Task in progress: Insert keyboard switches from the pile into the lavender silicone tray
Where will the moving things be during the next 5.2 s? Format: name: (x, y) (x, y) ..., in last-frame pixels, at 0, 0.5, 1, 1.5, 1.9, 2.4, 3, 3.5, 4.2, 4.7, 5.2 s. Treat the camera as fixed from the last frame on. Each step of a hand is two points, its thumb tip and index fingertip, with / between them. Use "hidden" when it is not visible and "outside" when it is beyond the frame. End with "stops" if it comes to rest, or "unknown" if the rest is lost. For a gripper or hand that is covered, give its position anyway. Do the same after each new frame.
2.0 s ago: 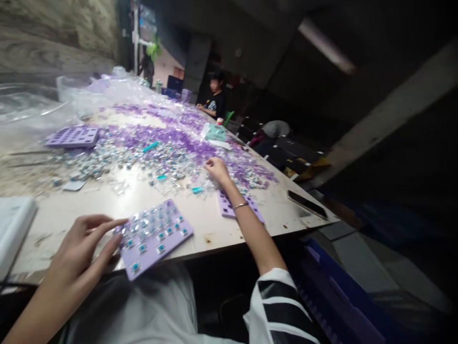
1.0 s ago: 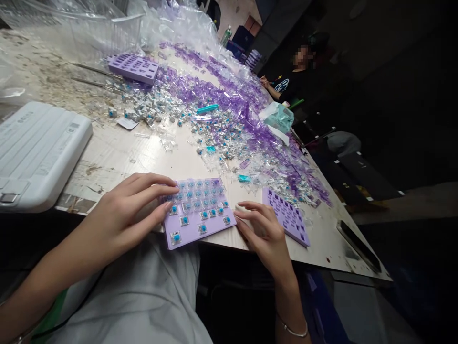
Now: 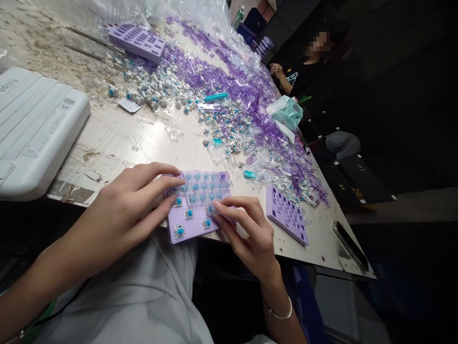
lavender tray filled with blue switches: (200, 204) (197, 202) (197, 201) (201, 201) (195, 218) (201, 226) (205, 223) (204, 223) (207, 226) (201, 242) (205, 256)
left hand: (175, 200)/(185, 186) (207, 236)/(216, 215) (198, 235)/(212, 213) (204, 234)/(224, 204) (179, 247)/(210, 231) (183, 248)/(219, 226) (197, 235)/(220, 218) (196, 241)/(216, 225) (176, 249)/(206, 233) (175, 263)/(208, 260) (179, 260)/(218, 249)
right hand: (218, 214)/(212, 206) (218, 219)/(209, 210) (211, 219)/(203, 222) (214, 218)/(206, 216) (202, 263)/(219, 218) (230, 242)/(215, 217) (228, 235)/(212, 217) (226, 240)/(212, 227) (234, 260)/(223, 219) (232, 259)/(222, 223) (241, 256)/(221, 234)

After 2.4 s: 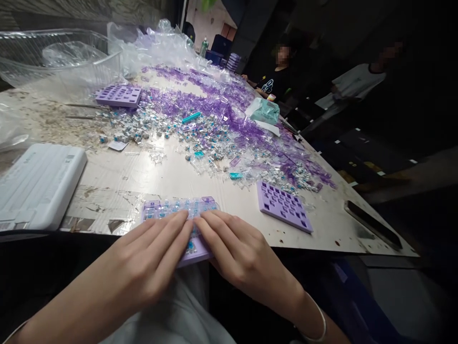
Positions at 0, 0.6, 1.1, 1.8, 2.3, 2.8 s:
lavender tray filled with blue switches: (180, 230) (183, 227) (183, 227) (181, 228) (180, 243) (184, 253)
left hand: (166, 250)/(194, 227) (176, 238)/(193, 221) (177, 243)/(192, 227) (161, 252)/(179, 234) (165, 266)/(186, 256) (165, 262)/(190, 245)
right hand: (206, 239)/(193, 221) (204, 234)/(193, 221) (202, 238)/(193, 230) (204, 251)/(195, 220) (204, 251)/(198, 224) (213, 248)/(198, 233)

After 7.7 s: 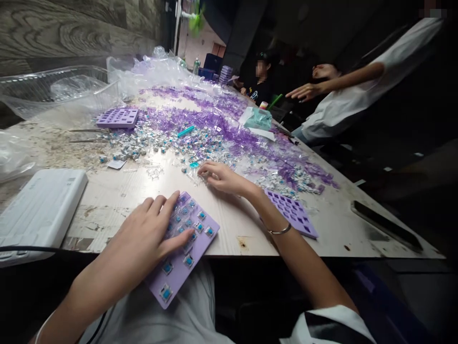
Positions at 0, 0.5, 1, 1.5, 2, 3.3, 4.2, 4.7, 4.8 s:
lavender tray filled with blue switches: (179, 247) (171, 241) (180, 226) (179, 227) (178, 224) (164, 216) (160, 217) stops
small clear keycap: hidden hidden (194, 170) (204, 160) (199, 174) (182, 213) hidden hidden hidden
left hand: (188, 228)/(180, 194) (191, 289)/(197, 236) (189, 260)/(206, 239) (189, 256)/(203, 235) (183, 252)/(194, 227) (172, 242)/(179, 214) (178, 239)/(186, 215) (177, 243)/(182, 219) (177, 243)/(181, 220)
right hand: (209, 178)/(196, 178) (215, 172)/(208, 174) (197, 174)/(189, 173) (203, 161)/(202, 164) (199, 171)/(197, 171) (186, 220)/(184, 215) (189, 224)/(174, 216) (183, 223)/(176, 219) (183, 222)/(176, 215)

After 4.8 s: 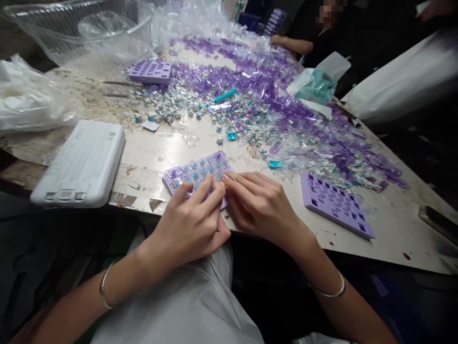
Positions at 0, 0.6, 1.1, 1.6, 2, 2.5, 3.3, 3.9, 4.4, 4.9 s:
lavender tray filled with blue switches: (200, 184) (197, 185) (201, 203) (199, 202) (200, 202) (201, 201) (198, 205) stops
small clear keycap: hidden hidden hidden hidden hidden hidden hidden (252, 149) (255, 152) (236, 207)
left hand: (222, 214)/(225, 191) (220, 211)/(228, 187) (200, 232)/(220, 210) (206, 230)/(224, 208) (206, 231)/(222, 211) (207, 229)/(226, 213) (227, 244)/(245, 219) (219, 239)/(238, 220) (212, 249)/(221, 241) (221, 247)/(229, 229)
right hand: (228, 194)/(218, 185) (233, 193)/(220, 183) (229, 220)/(222, 206) (233, 214)/(223, 206) (233, 220)/(219, 207) (226, 217)/(215, 218) (287, 159)/(272, 156) (256, 153)/(252, 152) (259, 152)/(257, 156) (241, 219)/(239, 214)

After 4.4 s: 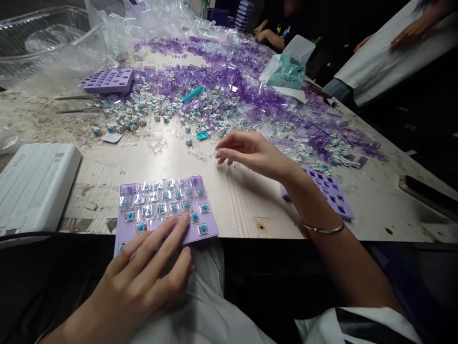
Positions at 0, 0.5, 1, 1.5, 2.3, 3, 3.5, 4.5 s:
lavender tray filled with blue switches: (166, 215) (164, 217) (163, 216) (162, 213) (161, 212) (163, 216) (166, 213) (177, 190)
small clear keycap: (217, 153) (199, 215) (195, 214) (194, 212) hidden hidden hidden hidden
small clear keycap: hidden hidden hidden hidden hidden hidden (215, 134) (194, 157)
left hand: (183, 262)/(188, 253) (185, 261)/(191, 241) (184, 244)/(194, 219) (183, 245)/(199, 221) (186, 243)/(200, 222) (190, 266)/(204, 241) (188, 256)/(202, 245) (129, 231)/(127, 210)
right hand: (219, 153)/(220, 156) (206, 227)/(199, 223) (202, 223)/(194, 221) (203, 223)/(195, 222) (200, 220)/(197, 233) (227, 128)/(220, 133) (216, 139)/(212, 138) (194, 167)/(197, 156)

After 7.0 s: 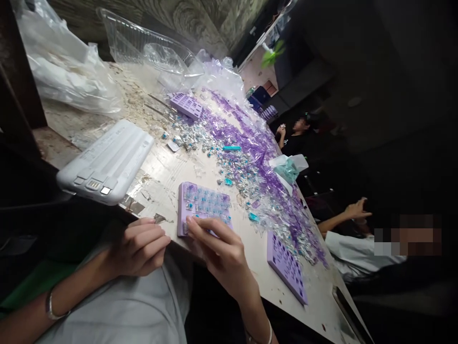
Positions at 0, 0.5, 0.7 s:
lavender tray filled with blue switches: (205, 212) (207, 217) (211, 233)
right hand: (199, 236)/(182, 217) (178, 271)/(187, 224) (189, 268)/(191, 241)

